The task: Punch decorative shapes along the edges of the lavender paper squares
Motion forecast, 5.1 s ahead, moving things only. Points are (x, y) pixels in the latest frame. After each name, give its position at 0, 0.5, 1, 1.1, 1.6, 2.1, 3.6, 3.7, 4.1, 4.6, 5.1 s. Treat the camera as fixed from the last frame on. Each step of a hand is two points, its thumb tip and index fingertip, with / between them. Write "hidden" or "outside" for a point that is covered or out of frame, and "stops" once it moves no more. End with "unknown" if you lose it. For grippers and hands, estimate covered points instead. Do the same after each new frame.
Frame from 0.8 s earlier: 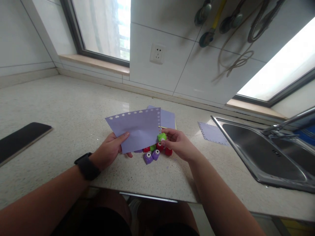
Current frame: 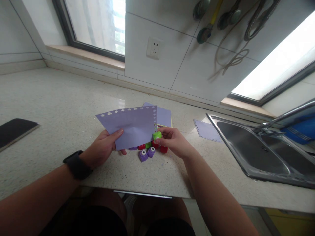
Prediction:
green craft punch: (157, 136) (158, 138) (158, 139) (158, 139) (160, 139) (160, 138) (160, 138) (160, 139) (161, 138) (171, 125) (169, 125)
left hand: (125, 130)/(129, 128) (126, 131)/(128, 129) (125, 130)/(128, 130) (125, 130)/(128, 130) (126, 130)/(129, 131) (125, 131)/(128, 130) (130, 133)/(128, 133) (131, 133)/(129, 132) (129, 132)/(127, 136) (126, 130)/(125, 129) (126, 130)/(126, 127)
right hand: (155, 141)/(153, 136) (154, 144)/(157, 138) (154, 144)/(157, 138) (154, 144)/(158, 138) (154, 144)/(159, 138) (155, 144)/(159, 138) (154, 145)/(159, 137) (154, 146)/(159, 138) (157, 145)/(160, 137) (167, 125)/(167, 127) (166, 125)/(165, 127)

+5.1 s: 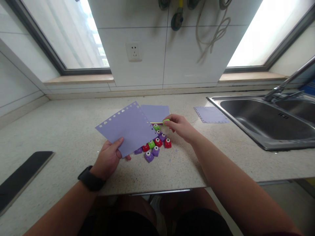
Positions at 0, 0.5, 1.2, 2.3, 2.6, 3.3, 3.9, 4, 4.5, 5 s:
lavender paper square with punched edges: (128, 128) (128, 129) (123, 125) (124, 124) (124, 124) (128, 126) stops
green craft punch: (166, 121) hidden hidden (169, 130) (171, 128) (172, 126) (171, 127) (171, 127) hidden hidden
left hand: (126, 138)/(126, 134) (127, 138)/(126, 133) (128, 139)/(125, 129) (127, 138)/(123, 127) (127, 137)/(123, 127) (129, 139)/(126, 129) (129, 140)/(127, 130) (129, 140)/(128, 130) (130, 140)/(129, 136) (129, 140)/(129, 136)
right hand: (163, 122)/(164, 123) (164, 120)/(166, 124) (165, 129)/(170, 132) (169, 127)/(172, 129) (171, 124)/(174, 127) (174, 118)/(175, 122) (170, 122)/(172, 126) (170, 122)/(172, 126) (169, 124)/(170, 128) (169, 126)/(170, 129)

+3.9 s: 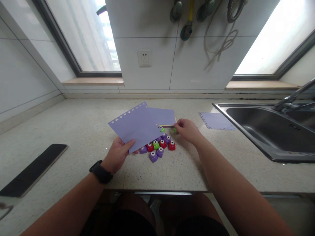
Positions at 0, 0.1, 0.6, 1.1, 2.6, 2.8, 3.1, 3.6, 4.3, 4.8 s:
lavender paper square with punched edges: (136, 127) (136, 127) (137, 128) (137, 127) (130, 122) (131, 121) (132, 116) (137, 119) stops
red craft punch: (171, 146) (171, 146) (171, 146) (171, 146) (173, 120) (172, 119) (169, 122) (173, 119) (173, 119) (171, 121)
left hand: (137, 139)/(135, 130) (137, 140)/(135, 130) (137, 140)/(136, 136) (137, 140)/(137, 136) (132, 136)/(129, 129) (136, 134)/(132, 129) (141, 131)/(135, 123) (147, 134)/(139, 124) stops
right hand: (175, 126)/(177, 129) (176, 125)/(177, 130) (174, 127)/(175, 131) (174, 129)/(175, 132) (173, 126)/(174, 119) (171, 125)/(172, 118) (170, 122)/(170, 117) (174, 122)/(174, 119) (175, 120)/(175, 118) (172, 124)/(173, 121)

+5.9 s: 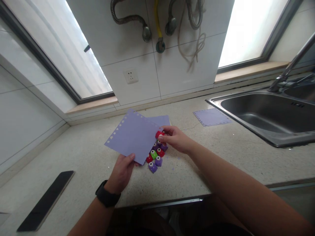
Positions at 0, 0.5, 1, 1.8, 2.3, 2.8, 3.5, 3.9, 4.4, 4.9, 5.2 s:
lavender paper square with punched edges: (134, 137) (137, 145) (145, 167) (142, 159) (144, 159) (145, 160) (146, 161) stops
red craft punch: (159, 135) (160, 137) (159, 141) (158, 140) (159, 140) (158, 143) stops
left hand: (136, 152)/(137, 148) (114, 153)/(133, 141) (138, 156)/(142, 147) (136, 150)/(138, 147) (137, 155)/(139, 150) (138, 155)/(140, 151) stops
right hand: (157, 139)/(156, 136) (157, 141)/(157, 139) (156, 148)/(155, 141) (157, 145)/(157, 140) (157, 146)/(157, 140) (155, 149)/(156, 143) (156, 149)/(156, 145) (156, 149)/(156, 144) (156, 149)/(157, 145) stops

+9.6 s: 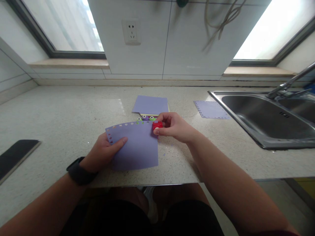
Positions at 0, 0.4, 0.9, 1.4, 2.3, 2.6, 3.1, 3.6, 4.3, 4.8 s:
lavender paper square with punched edges: (134, 145) (134, 144) (134, 144) (134, 144) (135, 144) (134, 145) (134, 145) (134, 143) (134, 142) (130, 137)
red craft punch: (157, 127) (157, 127) (157, 126) (157, 126) (158, 126) (158, 127) (158, 126) (159, 126) (165, 113) (165, 121)
left hand: (128, 137)/(129, 131) (129, 136)/(128, 131) (129, 137)/(129, 131) (128, 137)/(128, 132) (129, 138)/(130, 132) (129, 138)/(130, 132) (129, 138)/(130, 132) (128, 137)/(129, 131) (127, 135)/(128, 130) (122, 130)/(122, 126)
right hand: (153, 133)/(157, 128) (153, 133)/(157, 128) (152, 133)/(158, 128) (152, 133)/(158, 128) (152, 132)/(160, 126) (152, 134)/(160, 127) (151, 133)/(160, 125) (154, 131)/(160, 127) (163, 110)/(164, 114) (162, 117)/(168, 126)

